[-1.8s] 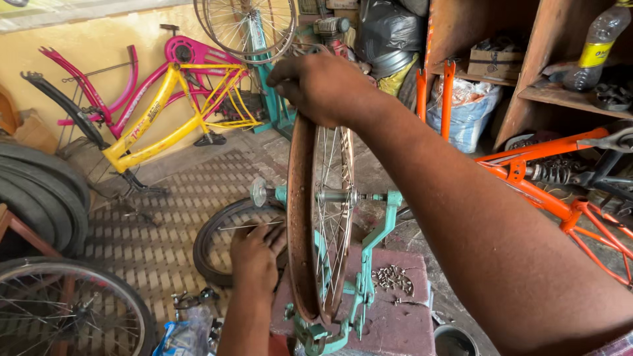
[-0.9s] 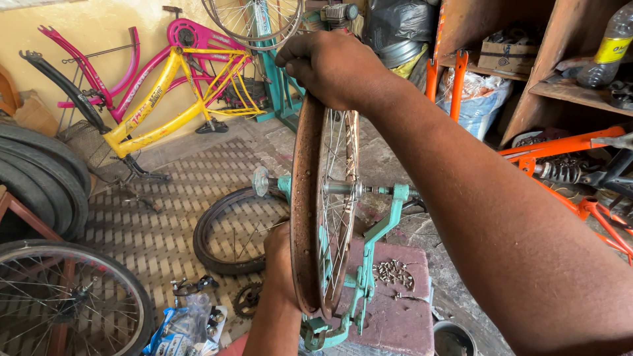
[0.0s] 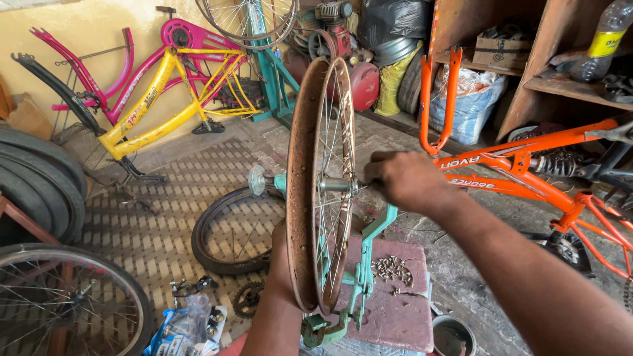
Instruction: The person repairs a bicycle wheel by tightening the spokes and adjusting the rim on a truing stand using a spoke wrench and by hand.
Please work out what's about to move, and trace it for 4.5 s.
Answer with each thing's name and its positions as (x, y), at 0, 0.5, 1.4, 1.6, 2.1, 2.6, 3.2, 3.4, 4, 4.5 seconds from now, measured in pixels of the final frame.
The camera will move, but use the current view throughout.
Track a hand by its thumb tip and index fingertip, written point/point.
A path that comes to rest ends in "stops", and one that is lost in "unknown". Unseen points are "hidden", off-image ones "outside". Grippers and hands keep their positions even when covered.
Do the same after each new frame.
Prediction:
rusty spoked bicycle wheel: (320, 186) (320, 184) (322, 187) (324, 185) (323, 192) (321, 190) (321, 175) (322, 179) (333, 183) (331, 190)
thin metal spoke: (364, 186) (411, 176) (327, 169) (327, 158) hidden hidden (324, 141) (322, 159) (333, 157) hidden
left hand: (298, 211)/(313, 215) (305, 209)/(314, 211) (311, 162)/(299, 136) (312, 162)/(287, 132) (322, 157)/(290, 111) (321, 175)/(282, 127) (321, 195)/(276, 148) (324, 187)/(281, 140) (340, 181)/(306, 162) (328, 136)/(324, 120)
right hand: (377, 184)/(375, 180) (459, 172)/(459, 162) (327, 157)/(340, 135) (321, 144)/(335, 132) (322, 131)/(334, 122) (322, 150)/(330, 126) (336, 112)/(326, 119) (317, 127)/(318, 132) (331, 129)/(334, 122) (502, 169)/(501, 171)

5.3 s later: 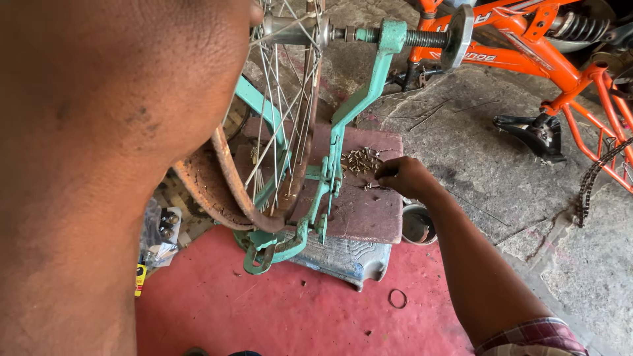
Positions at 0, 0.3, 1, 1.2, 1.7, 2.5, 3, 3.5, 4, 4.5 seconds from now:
rusty spoked bicycle wheel: (272, 64) (270, 55) (261, 42) (268, 43) (277, 54) (266, 58) stops
left hand: outside/(199, 5) outside/(187, 14) (164, 2)/outside outside outside/(177, 20) (176, 22)/(176, 17) (171, 21)/(165, 31) (186, 25)/(176, 29) (183, 42)/(172, 6) (189, 23)/(179, 44)
right hand: (381, 182)/(378, 176) (382, 196)/(378, 195) (387, 166)/(383, 163) (377, 186)/(375, 181) (378, 178)/(377, 172) (369, 172)/(365, 166) (377, 150)/(368, 148) (379, 155)/(371, 148) (380, 156)/(376, 153) (389, 157)/(382, 155)

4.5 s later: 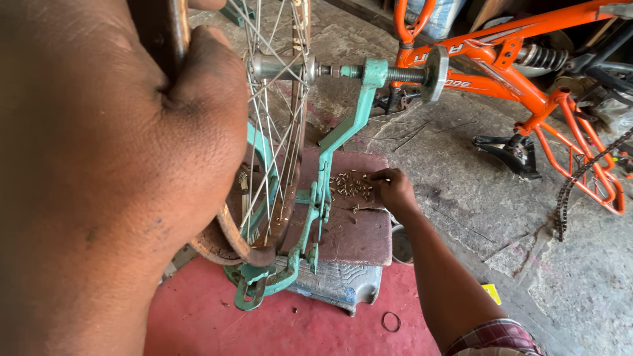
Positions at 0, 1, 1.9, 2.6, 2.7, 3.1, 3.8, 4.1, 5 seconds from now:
rusty spoked bicycle wheel: (267, 87) (260, 83) (264, 80) (271, 81) (270, 81) (263, 80) (276, 89) (257, 101) hidden
left hand: (188, 56)/(177, 77) (170, 75)/(169, 13) (171, 74)/(171, 2) (181, 68)/(182, 2) (183, 70)/(179, 5) (174, 65)/(173, 6) (196, 69)/(170, 43) (196, 86)/(164, 64) unknown
right hand: (378, 182)/(371, 180) (373, 182)/(370, 178) (367, 189)/(368, 180) (351, 179)/(340, 176) (347, 186)/(334, 182) (350, 193)/(332, 187) (410, 183)/(409, 177) (429, 233)/(438, 232) (410, 220)/(413, 214)

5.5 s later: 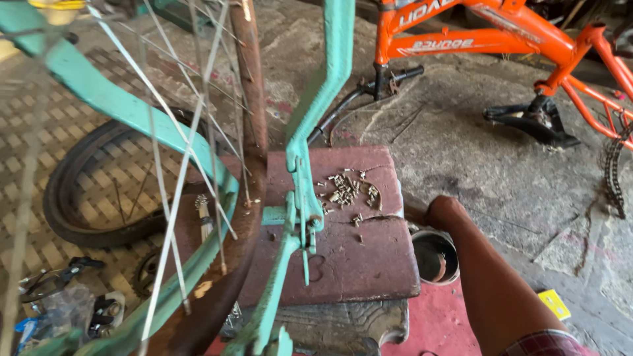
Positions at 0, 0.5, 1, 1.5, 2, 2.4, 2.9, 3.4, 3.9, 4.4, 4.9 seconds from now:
rusty spoked bicycle wheel: hidden (50, 87) (53, 62) hidden hidden hidden hidden hidden hidden hidden hidden
right hand: (424, 221)/(434, 215) (379, 162)/(375, 153) (360, 200)/(352, 192) (335, 194)/(331, 187) (329, 202)/(329, 197) (352, 185)/(346, 184) (329, 230)/(335, 215) (259, 236)/(248, 225) (354, 231)/(350, 221) (496, 173)/(482, 154) (499, 132)/(507, 107)

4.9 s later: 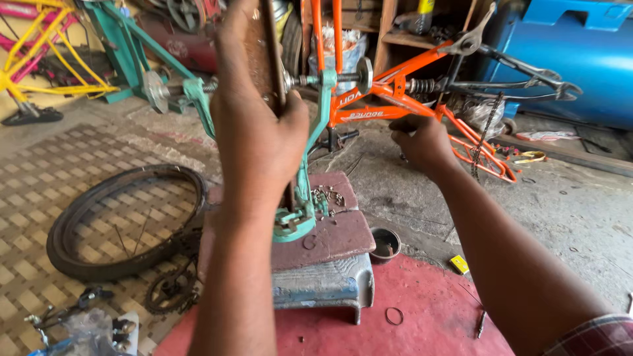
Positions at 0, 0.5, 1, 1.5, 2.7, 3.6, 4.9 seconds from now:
rusty spoked bicycle wheel: (272, 84) (296, 77) (295, 98) (287, 99) (305, 89) stops
thin metal spoke: hidden hidden (283, 75) (278, 70) (298, 68) stops
left hand: (287, 89)/(243, 13) (303, 99)/(274, 54) (276, 85)/(269, 71) (272, 99)/(260, 93) (297, 88)/(289, 69) (302, 88)/(293, 64) (296, 85)/(292, 124)
right hand: (397, 135)/(398, 125) (345, 180)/(343, 176) (342, 185)/(335, 181) (341, 184)/(334, 181) (332, 175)/(326, 177) (322, 180)/(317, 183) (331, 180)/(323, 182)

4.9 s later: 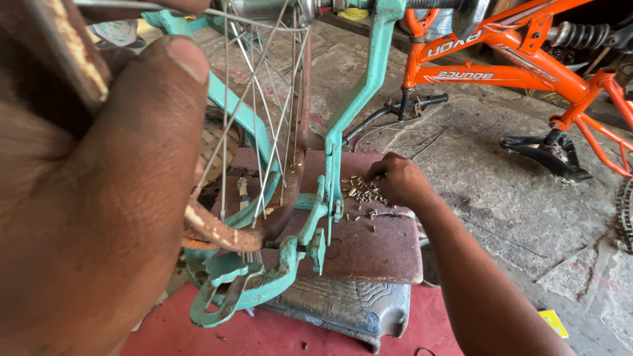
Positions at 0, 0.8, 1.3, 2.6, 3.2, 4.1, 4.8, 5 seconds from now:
rusty spoked bicycle wheel: (228, 79) (209, 34) outside outside (177, 12) (183, 18) (191, 24) (177, 21)
small metal spoke nipple: hidden (372, 171) (508, 82) outside outside outside hidden hidden
left hand: (181, 65)/(171, 164) (181, 69)/outside (147, 58)/outside (106, 30)/outside (222, 37)/(252, 47) (227, 41)/(254, 40) (236, 48)/(261, 40) (216, 39)/(252, 32)
right hand: (379, 180)/(367, 181) (374, 177)/(371, 173) (538, 73)/(525, 65) outside (251, 28)/(251, 1) (157, 33)/outside unknown

